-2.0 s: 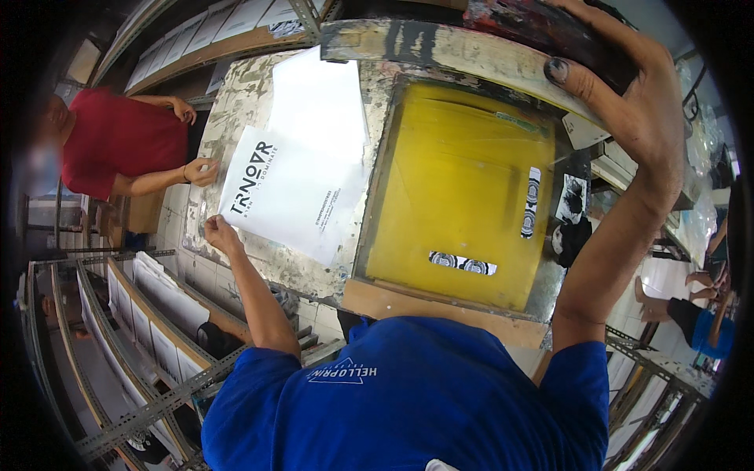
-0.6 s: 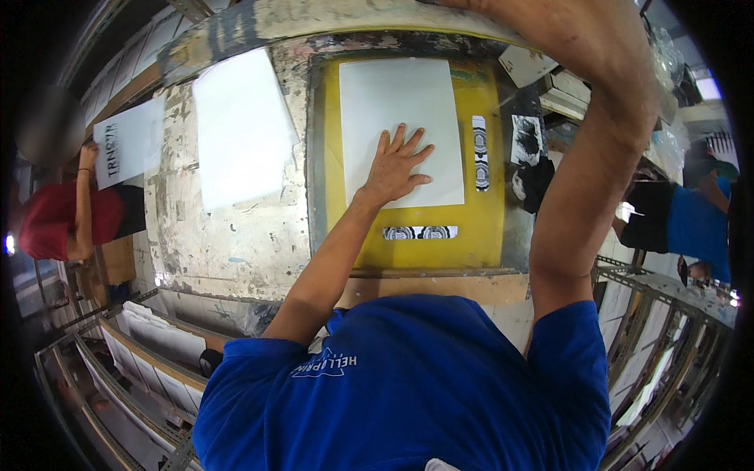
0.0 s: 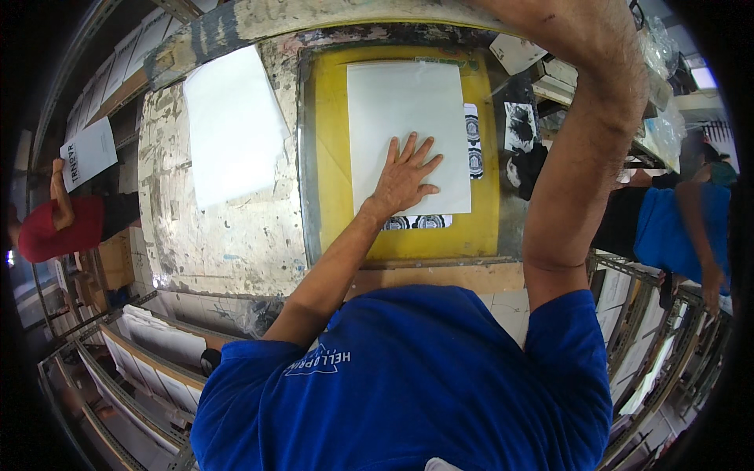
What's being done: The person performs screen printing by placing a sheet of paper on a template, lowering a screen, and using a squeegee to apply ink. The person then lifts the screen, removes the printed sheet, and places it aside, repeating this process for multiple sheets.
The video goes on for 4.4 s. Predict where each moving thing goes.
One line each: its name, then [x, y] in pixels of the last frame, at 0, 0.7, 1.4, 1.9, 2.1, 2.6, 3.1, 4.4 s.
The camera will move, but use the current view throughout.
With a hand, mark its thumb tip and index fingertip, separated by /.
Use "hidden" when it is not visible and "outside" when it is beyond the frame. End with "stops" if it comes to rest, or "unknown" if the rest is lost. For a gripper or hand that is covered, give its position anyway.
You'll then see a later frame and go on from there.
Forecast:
red printing screen frame: [365, 12] [369, 77] [405, 128] [398, 130] [399, 128] [404, 128] [403, 125] outside
ink-stained red squeegee: hidden [400, 50] [418, 199] [410, 75] [406, 49] [414, 33] [404, 177] outside
white paper sheet: [408, 139] [400, 167] hidden hidden hidden hidden hidden [405, 136]
left hand: [439, 192]/[440, 157] [373, 190]/[303, 138] [354, 243]/[319, 215] [357, 251]/[321, 222] [358, 252]/[321, 223] [354, 250]/[317, 224] [325, 217]/[273, 193] [334, 70]/[330, 69]
right hand: [383, 6]/outside [454, 99]/[430, 25] [415, 208]/[392, 174] [407, 82]/[387, 51] [401, 56]/[380, 27] [418, 37]/[404, 8] [431, 192]/[392, 146] outside

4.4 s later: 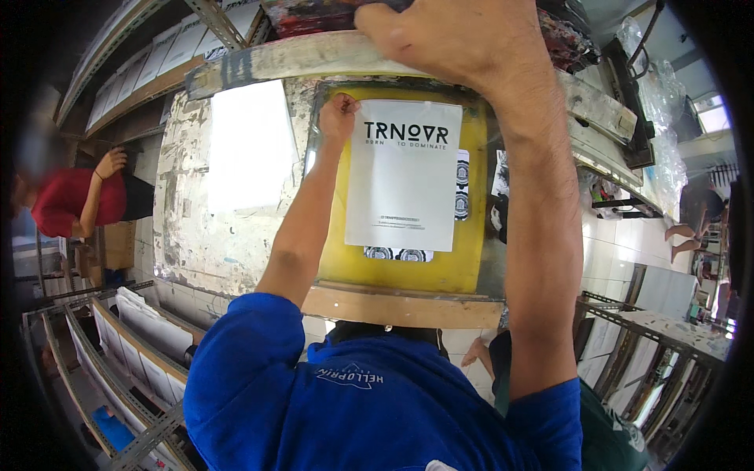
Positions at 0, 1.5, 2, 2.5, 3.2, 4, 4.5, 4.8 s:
red printing screen frame: [401, 47] [342, 44] [367, 55] [362, 35] [397, 67] [403, 168] stops
ink-stained red squeegee: [342, 12] outside outside hidden hidden [396, 227] [415, 196] [422, 125]
white paper sheet: [404, 174] [106, 150] [106, 150] [106, 150] hidden hidden hidden hidden
white paper sheet: hidden [251, 117] [248, 141] [374, 167] [409, 179] hidden hidden hidden
left hand: [356, 104]/[352, 103] [293, 149]/[283, 148] [309, 146]/[309, 148] [398, 210]/[396, 179] [424, 228]/[428, 196] [340, 263]/[310, 223] [345, 265]/[320, 233] [345, 267]/[320, 236]
right hand: [390, 17]/outside [412, 10]/outside outside outside outside [397, 230]/[390, 195] [410, 205]/[398, 170] [418, 131]/[406, 100]

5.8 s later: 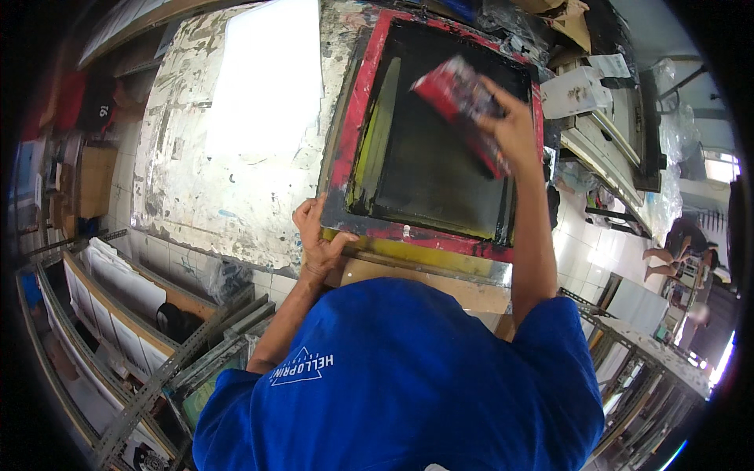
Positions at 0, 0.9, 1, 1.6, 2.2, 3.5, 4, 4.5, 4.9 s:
red printing screen frame: [438, 139] [527, 11] [542, 13] outside outside [536, 40] [542, 51] [514, 61] [470, 85]
ink-stained red squeegee: [468, 115] hidden hidden hidden outside hidden hidden hidden [508, 74]
white paper sheet: hidden [510, 139] [501, 137] [421, 109] [248, 154] outside hidden hidden hidden
white paper sheet: hidden hidden hidden hidden [282, 46] [444, 131] [442, 140] [440, 148] [446, 180]
left hand: [361, 237]/[324, 196] [398, 63]/[395, 50] [403, 67]/[403, 59] [287, 84]/[286, 83] [181, 144]/[168, 149] [442, 179]/[451, 145] unknown
right hand: [475, 118]/[478, 78] [600, 15]/outside [617, 11]/outside outside [597, 11]/outside [591, 2]/outside [607, 3]/outside outside [525, 113]/[539, 47]

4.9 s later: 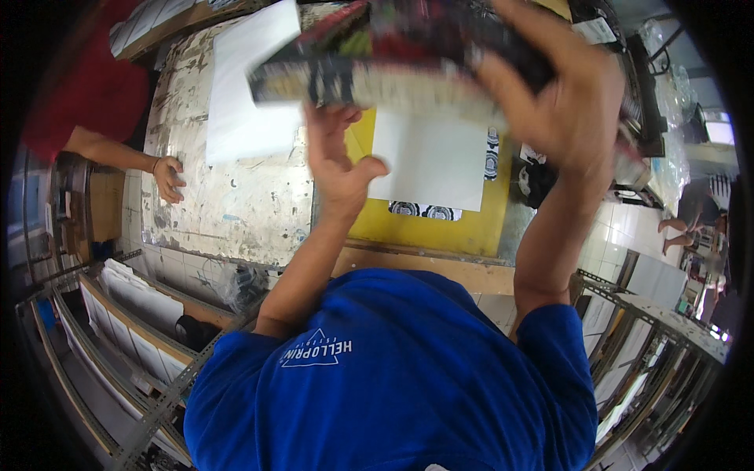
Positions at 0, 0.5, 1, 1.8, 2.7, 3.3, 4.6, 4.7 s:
red printing screen frame: [430, 53] [433, 119] [427, 119] [426, 117] [424, 38] outside outside outside
ink-stained red squeegee: [459, 33] [438, 196] [444, 106] [448, 27] [479, 17] hidden outside outside
white paper sheet: [429, 153] [429, 153] [429, 153] [429, 153] [429, 153] [431, 137] [244, 157] [229, 158]
left hand: [389, 164]/[315, 94] [362, 224]/[332, 182] [362, 228]/[333, 190] [363, 231]/[332, 190] [300, 70]/[252, 51] [391, 65]/[387, 60] [216, 133]/[200, 132] [271, 98]/[257, 88]
right hand: [487, 69]/[482, 1] [423, 197]/[415, 161] [441, 115]/[428, 79] [442, 32]/[431, 8] [521, 49]/outside outside outside outside

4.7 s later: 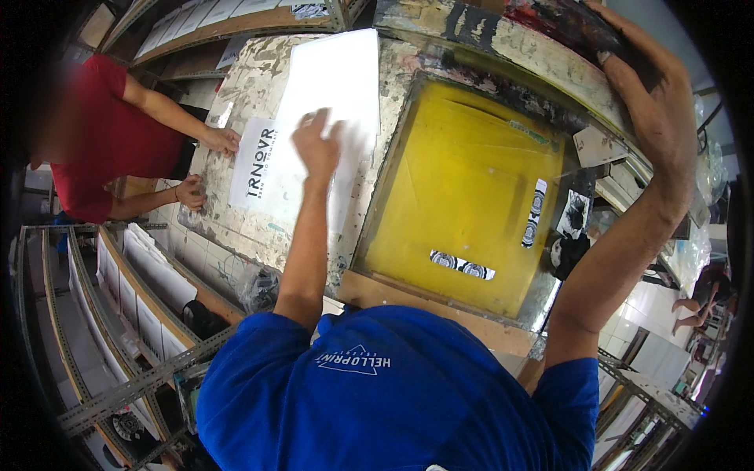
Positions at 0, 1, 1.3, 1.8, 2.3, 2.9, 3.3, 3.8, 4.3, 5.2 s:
red printing screen frame: [507, 53] [533, 69] [554, 89] [546, 95] [496, 177] [481, 177] [474, 175] [475, 175] [478, 183] [550, 99]
ink-stained red squeegee: [571, 29] hidden hidden hidden [503, 206] [476, 229] [497, 146] [508, 88] [516, 144] hidden
white paper sheet: [333, 88] [456, 170] [465, 177] [479, 188] [467, 258] stops
left hand: [333, 126]/[322, 113] [467, 212]/[471, 178] unknown
right hand: [610, 66]/[588, 8] [607, 59]/[595, 12] [616, 66]/[595, 28] [611, 66]/[592, 35] [519, 223]/[515, 181] [467, 238]/[462, 202] [492, 153]/[488, 118] [503, 93]/[496, 68] [519, 148]/[524, 109] [615, 101]/[602, 33]

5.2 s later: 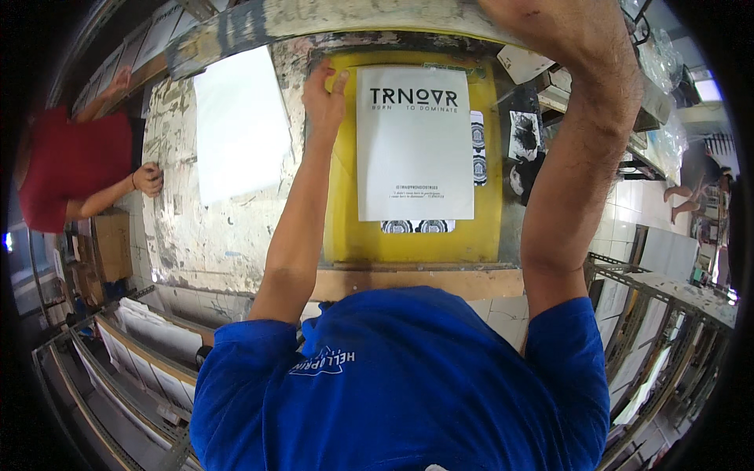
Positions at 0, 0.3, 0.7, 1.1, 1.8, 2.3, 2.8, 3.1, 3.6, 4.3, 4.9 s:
red printing screen frame: [389, 18] [403, 7] outside outside outside outside [384, 2] [394, 10] [393, 12] [400, 105] [414, 131]
ink-stained red squeegee: hidden hidden hidden hidden outside outside hidden hidden hidden [401, 100] [423, 207]
white paper sheet: [415, 144] [422, 140] [421, 140] [328, 143] [195, 211] [195, 211] [195, 211] [195, 211] hidden hidden hidden
white paper sheet: hidden hidden hidden hidden [243, 103] [263, 111] [389, 125] [412, 138] [417, 144] [399, 204] hidden
left hand: [347, 76]/[330, 61] [368, 83]/[363, 80] [364, 78]/[361, 75] [235, 144]/[234, 142] [257, 129]/[245, 121] [312, 132]/[310, 127] [416, 173]/[417, 141] [437, 188]/[442, 156] [442, 200]/[446, 167] [360, 204]/[288, 143] [358, 243]/[324, 210]
right hand: outside outside outside outside outside outside outside outside outside [446, 125]/[420, 64] [417, 215]/[397, 179]

